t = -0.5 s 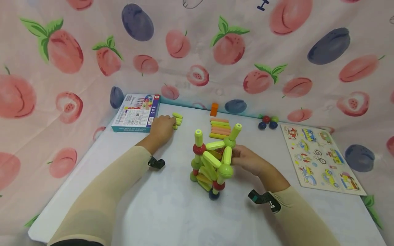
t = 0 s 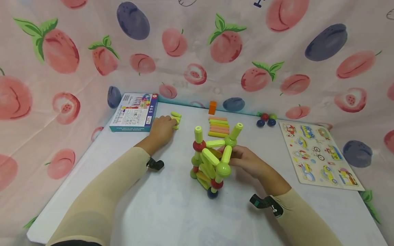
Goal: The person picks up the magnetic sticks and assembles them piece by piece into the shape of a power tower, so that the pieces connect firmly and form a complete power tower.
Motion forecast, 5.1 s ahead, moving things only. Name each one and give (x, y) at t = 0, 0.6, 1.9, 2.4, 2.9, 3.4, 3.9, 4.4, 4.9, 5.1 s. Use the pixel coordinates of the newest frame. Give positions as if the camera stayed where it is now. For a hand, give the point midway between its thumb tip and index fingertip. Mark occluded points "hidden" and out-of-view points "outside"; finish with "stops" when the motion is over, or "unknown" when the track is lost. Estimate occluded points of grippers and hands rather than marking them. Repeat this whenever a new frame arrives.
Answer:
magnetic stick tower: (212, 166) (228, 147) (218, 148) (216, 153) stops
blue magnetic ball: (260, 123) (260, 123) (260, 123) (260, 123) (260, 123) (260, 124) (249, 110) (205, 123) stops
short lime green stick: (175, 127) (179, 125) (208, 127) (204, 135) (202, 134) (202, 133) (202, 132) (202, 134) stops
left hand: (177, 126) (182, 125) (207, 131) (202, 142) (200, 143) (202, 135) (204, 133) (204, 133) (211, 119) (221, 118)
right hand: (223, 155) (241, 148) (229, 158) (226, 163) (242, 152) (261, 124) (250, 110) (207, 123) (270, 105) (271, 120)

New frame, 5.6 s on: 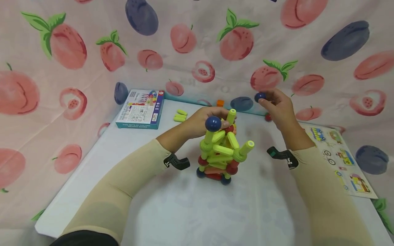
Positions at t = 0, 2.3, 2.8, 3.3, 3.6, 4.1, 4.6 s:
magnetic stick tower: (220, 155) (223, 167) stops
blue magnetic ball: (260, 98) (213, 131) stops
red magnetic ball: (268, 118) hidden (267, 120) (250, 114) (246, 120) (245, 116) (244, 116)
left hand: (233, 121) (222, 129) (238, 132) (238, 134) (238, 134) (238, 133) (226, 148)
right hand: (262, 98) (268, 114) (266, 117) (250, 113) (244, 119) (247, 112) unknown

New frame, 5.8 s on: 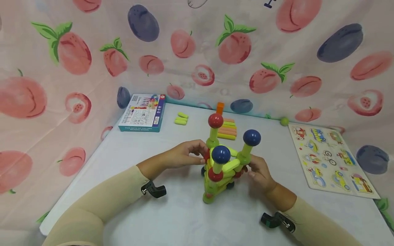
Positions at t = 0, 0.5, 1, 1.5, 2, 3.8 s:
magnetic stick tower: (222, 167) (222, 169) (222, 169) (223, 169) (223, 168) (230, 167)
left hand: (208, 157) (210, 134) (214, 137) (215, 136) (217, 136) (205, 163)

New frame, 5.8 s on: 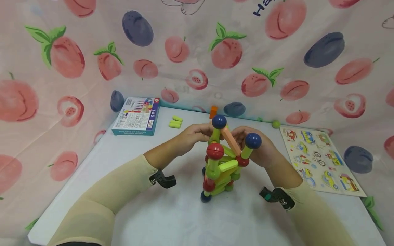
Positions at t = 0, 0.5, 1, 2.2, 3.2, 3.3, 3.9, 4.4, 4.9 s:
magnetic stick tower: (224, 167) (224, 168) (219, 168) (218, 170) (218, 170) (218, 170) (219, 169) (219, 156) (218, 148)
blue magnetic ball: (219, 122) (217, 123) (207, 141) (210, 155) (210, 155) (210, 155) (210, 156) (230, 145) (234, 134)
blue magnetic ball: (253, 141) (252, 140) (234, 123) (217, 123) (217, 123) (217, 123) (218, 122) (213, 115) (212, 109)
red magnetic ball: (215, 152) (215, 154) (247, 156) (249, 148) (249, 148) (249, 148) (250, 149) (251, 125) (248, 114)
short lime green stick: (216, 134) (215, 135) (203, 153) (207, 168) (207, 168) (207, 168) (206, 169) (225, 157) (229, 147)
long yellow stick: hidden (213, 142) (222, 158) (228, 161) (228, 161) (228, 161) (228, 162) (242, 138) (242, 125)
long pink stick: (231, 140) (230, 142) (220, 142) hidden hidden hidden hidden (216, 140) (218, 133)
long pink stick: hidden hidden (218, 131) (221, 138) (225, 141) (226, 141) (226, 141) (224, 127) (223, 121)
left hand: (216, 136) (212, 142) (204, 160) (215, 137) (215, 136) (215, 136) (214, 140) (211, 134) (210, 130)
right hand: (238, 135) (232, 168) (223, 160) (224, 141) (229, 146) (229, 145) (238, 164) (240, 143) (237, 134)

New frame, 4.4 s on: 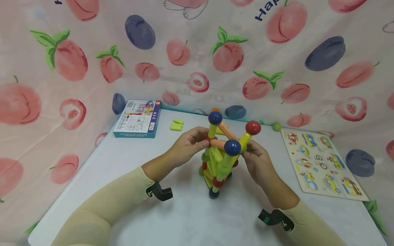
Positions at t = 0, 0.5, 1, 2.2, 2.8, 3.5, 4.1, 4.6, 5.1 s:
magnetic stick tower: (221, 159) (220, 151) (220, 151) (221, 149) (221, 149) (220, 149) (220, 149) (226, 149) (222, 152)
blue magnetic ball: (232, 148) (236, 137) (239, 134) (239, 134) (239, 134) (239, 134) (240, 134) (253, 122) (247, 117)
blue magnetic ball: (215, 118) (214, 112) (211, 112) (211, 112) (211, 112) (211, 112) (211, 112) (217, 127) (231, 140)
red magnetic ball: (253, 128) (250, 117) (248, 113) (248, 113) (244, 111) (243, 111) (243, 110) (225, 106) (214, 114)
short lime green stick: (227, 160) (231, 150) (234, 146) (234, 146) (234, 146) (234, 146) (235, 146) (247, 134) hidden
long yellow stick: (244, 141) (244, 128) (241, 123) (241, 123) (241, 123) (241, 123) (239, 122) (233, 120) (229, 128)
long pink stick: (218, 143) (220, 136) (221, 135) (221, 135) (221, 135) (221, 135) (222, 135) (234, 136) (240, 132)
long pink stick: (226, 131) (225, 124) (224, 123) (224, 123) (224, 123) (224, 123) (223, 123) (220, 130) (216, 138)
short lime green stick: (175, 128) (175, 128) (179, 129) (187, 134) (229, 108) (227, 112) (227, 111) (221, 116) (222, 125)
left hand: (213, 137) (212, 132) (183, 124) (189, 134) (228, 108) (225, 105) (227, 128) (219, 127) (209, 135)
right hand: (242, 146) (238, 137) (237, 135) (239, 122) (244, 112) (249, 116) (234, 152) (244, 141) (235, 133)

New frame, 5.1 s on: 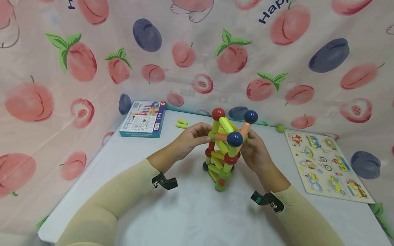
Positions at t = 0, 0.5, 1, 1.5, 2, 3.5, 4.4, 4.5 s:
blue magnetic ball: (251, 117) (251, 118) (252, 118) (252, 118) (252, 118) (219, 110) (210, 116) (210, 116)
blue magnetic ball: (235, 139) (232, 139) (232, 139) (232, 139) (232, 139) (251, 128) (248, 119) (248, 119)
red magnetic ball: (218, 114) (218, 114) (218, 114) (218, 114) (218, 114) (217, 134) (231, 139) (231, 139)
short lime green stick: hidden hidden hidden hidden hidden (219, 121) (209, 128) (209, 128)
long pink stick: (244, 132) (243, 135) (243, 135) (243, 135) (243, 135) (226, 122) hidden hidden
long pink stick: (220, 137) (220, 137) (220, 137) (220, 137) (220, 137) (231, 142) hidden hidden
short lime green stick: (226, 125) (225, 125) (225, 125) (225, 125) (225, 125) (235, 130) (240, 128) (240, 128)
short lime green stick: (182, 126) (184, 127) (183, 127) (210, 100) (239, 113) (218, 121) (220, 126) (220, 126)
left hand: (213, 134) (188, 129) (184, 126) (209, 104) (237, 114) (212, 151) unknown
right hand: (239, 133) (255, 117) (254, 118) (252, 118) (253, 118) (243, 143) (243, 132) (248, 127)

